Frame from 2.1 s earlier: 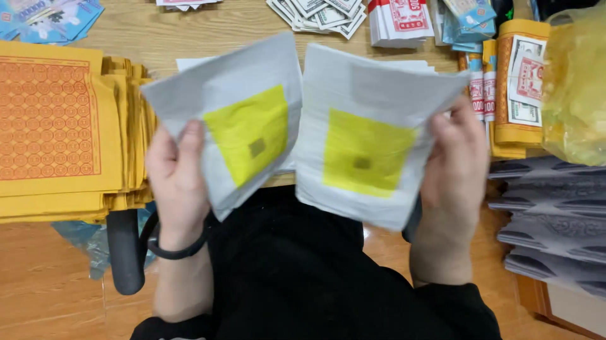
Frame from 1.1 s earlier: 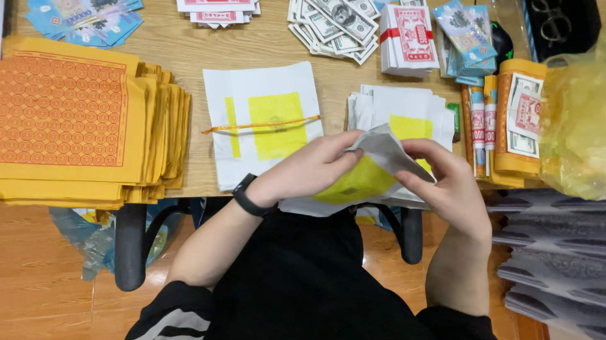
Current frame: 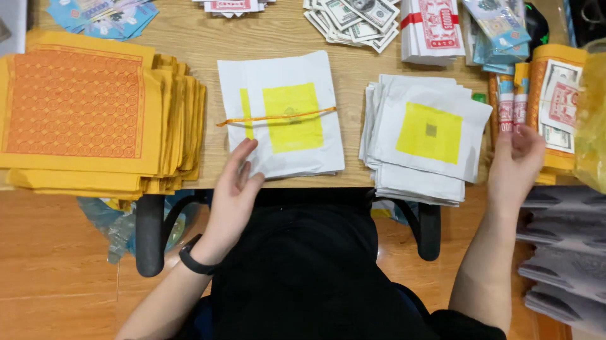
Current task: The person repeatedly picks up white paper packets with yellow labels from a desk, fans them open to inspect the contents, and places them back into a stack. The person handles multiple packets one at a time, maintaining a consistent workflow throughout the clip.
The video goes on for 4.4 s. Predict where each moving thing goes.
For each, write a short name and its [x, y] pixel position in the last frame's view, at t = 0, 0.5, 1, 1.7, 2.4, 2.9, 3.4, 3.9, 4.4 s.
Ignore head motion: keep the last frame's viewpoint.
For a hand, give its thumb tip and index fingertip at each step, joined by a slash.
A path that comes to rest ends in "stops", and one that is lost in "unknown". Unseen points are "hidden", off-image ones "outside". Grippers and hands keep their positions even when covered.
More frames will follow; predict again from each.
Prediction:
white paper packet with yellow square: [293, 116] [293, 116] [292, 117] [314, 165] [326, 168] [328, 160] stops
left hand: [259, 175]/[254, 144] [238, 153]/[240, 139] [248, 139]/[269, 136] [278, 155]/[261, 112] [329, 165]/[328, 135] [325, 161]/[318, 129] [329, 168]/[316, 128] [330, 170]/[314, 132] [331, 169]/[317, 134]
right hand: [504, 133]/[511, 127] [312, 187]/[304, 157] [308, 169]/[301, 162] [363, 158]/[358, 154] [332, 162]/[343, 137] [332, 172]/[341, 132] [331, 183]/[347, 135] [323, 184]/[339, 139] [325, 183]/[336, 140]

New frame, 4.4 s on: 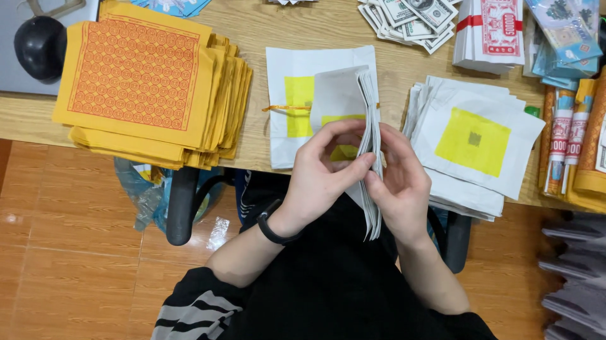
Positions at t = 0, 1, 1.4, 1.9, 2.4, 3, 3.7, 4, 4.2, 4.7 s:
white paper packet with yellow square: [366, 151] [370, 151] [371, 150] [371, 149] [374, 149] [345, 150] [339, 137] [456, 204] [492, 169] [484, 141]
white paper packet with yellow square: hidden hidden hidden hidden hidden [388, 153] [479, 144] [479, 144] [479, 144] hidden
left hand: [373, 158]/[364, 121] [370, 157]/[366, 124] [370, 158]/[366, 124] [370, 158]/[367, 125] [371, 159]/[372, 123] [345, 141]/[345, 128] [334, 126]/[340, 108] [439, 195]/[467, 191] [442, 149]/[473, 110] [368, 121]/[377, 117]
right hand: [365, 172]/[381, 130] [377, 166]/[387, 131] [377, 168]/[388, 130] [366, 174]/[391, 128] [369, 178]/[404, 120] [420, 161]/[426, 126] [525, 155]/[545, 138] [478, 216]/[492, 171] [550, 162]/[554, 153] [543, 146]/[552, 139]

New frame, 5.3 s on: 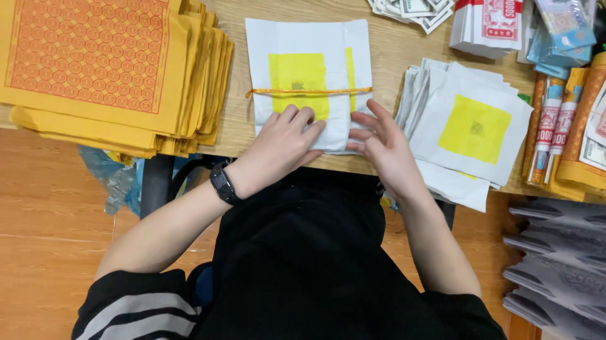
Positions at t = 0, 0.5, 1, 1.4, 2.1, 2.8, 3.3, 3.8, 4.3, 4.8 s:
white paper packet with yellow square: [297, 87] [299, 89] [337, 146] [360, 171] [366, 139] [362, 153] [364, 151] [366, 150] [367, 155] [368, 156]
left hand: [317, 152]/[322, 124] [314, 131]/[317, 124] [336, 194]/[312, 191] [343, 166]/[347, 177] [373, 149]/[358, 82] [368, 168]/[359, 102] [364, 168]/[362, 105] [366, 171]/[366, 109] [368, 174]/[373, 114] [366, 174]/[375, 116]
right hand: [363, 146]/[367, 104] [385, 101]/[374, 96] [363, 153]/[363, 126] [391, 177]/[403, 140] [365, 145]/[370, 122] [372, 153]/[373, 131] [373, 152]/[372, 136] [374, 153]/[378, 138] [375, 154]/[381, 137] [376, 155]/[378, 147]

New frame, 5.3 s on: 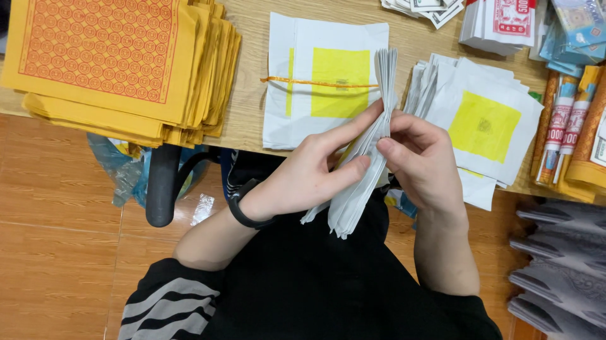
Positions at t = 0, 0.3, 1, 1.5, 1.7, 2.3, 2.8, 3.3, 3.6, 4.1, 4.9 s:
white paper packet with yellow square: [371, 144] [371, 143] [346, 126] [361, 124] [377, 131] [511, 131] [481, 130] stops
white paper packet with yellow square: hidden hidden [509, 142] [478, 132] [482, 132] [472, 179] hidden hidden hidden hidden hidden
white paper packet with yellow square: [341, 83] [341, 83] [341, 83] [341, 83] [341, 83] [341, 83] [341, 83] [341, 83] [339, 84] [332, 122] [390, 148]
left hand: [367, 160]/[380, 105] [364, 156]/[379, 105] [316, 114]/[331, 60] [336, 108]/[354, 58] [354, 113]/[378, 60] [476, 85]/[480, 87] [438, 42]/[448, 30] [292, 130]/[297, 99] [300, 106]/[295, 95] [287, 142]/[287, 106] [393, 155]/[386, 95]
right hand: [380, 143]/[380, 137] [381, 141]/[382, 135] [581, 143]/[578, 154] [524, 144]/[520, 147] [529, 141]/[525, 145] [573, 140]/[574, 141] [583, 148]/[579, 142] [357, 133]/[355, 124] [360, 129]/[357, 125] [383, 136]/[378, 154] [383, 152]/[400, 106]

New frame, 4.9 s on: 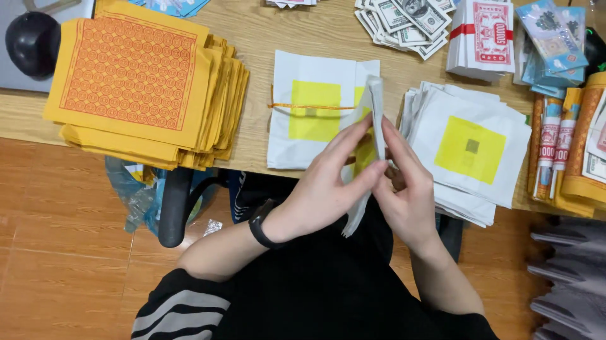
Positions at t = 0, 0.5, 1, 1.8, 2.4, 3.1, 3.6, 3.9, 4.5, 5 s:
white paper packet with yellow square: [367, 154] [362, 146] [366, 154] [369, 153] [369, 153] [369, 154] [367, 155] [372, 141] [330, 142] [388, 174]
white paper packet with yellow square: hidden hidden hidden hidden hidden hidden hidden hidden [501, 146] [479, 150]
left hand: [379, 166]/[372, 115] [368, 151]/[369, 109] [375, 165]/[380, 122] [378, 163]/[375, 123] [377, 164]/[377, 125] [377, 164]/[378, 124] [376, 161]/[377, 125] [369, 157]/[364, 118] [304, 118]/[305, 92] [382, 159]/[408, 145]
right hand: [374, 165]/[386, 124] [367, 169]/[385, 114] [367, 178]/[380, 119] [360, 177]/[377, 118] [366, 180]/[377, 117] [370, 182]/[378, 118] [381, 155]/[383, 119] [387, 155]/[393, 122] [534, 149]/[526, 144] [542, 168]/[542, 143]

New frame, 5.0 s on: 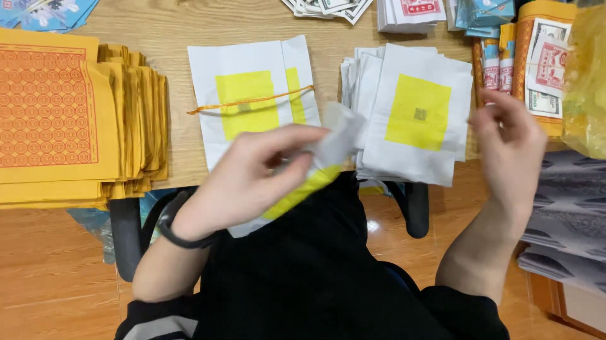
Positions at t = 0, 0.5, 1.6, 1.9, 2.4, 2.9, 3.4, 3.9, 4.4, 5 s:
white paper packet with yellow square: [311, 175] [428, 127] [421, 112] stops
white paper packet with yellow square: [246, 106] [246, 106] [246, 106] [246, 106] [243, 112] [322, 175] [285, 145] [317, 121] [318, 135] [317, 137]
left hand: [305, 157]/[329, 136] [378, 96]/[395, 73] [254, 150]/[254, 132] [264, 174]/[249, 136] [255, 165]/[255, 147] [235, 166]/[244, 176] [252, 151]/[246, 112] [308, 180]/[293, 122] [296, 181]/[292, 130] [293, 182]/[289, 131]
right hand: [481, 122]/[479, 95] [489, 111]/[484, 109] [321, 155]/[312, 132] [305, 151]/[294, 128] [311, 118]/[290, 120] [336, 167]/[328, 140] [329, 149]/[351, 101] [307, 148]/[321, 98] [314, 156]/[321, 100] [313, 157]/[320, 98]

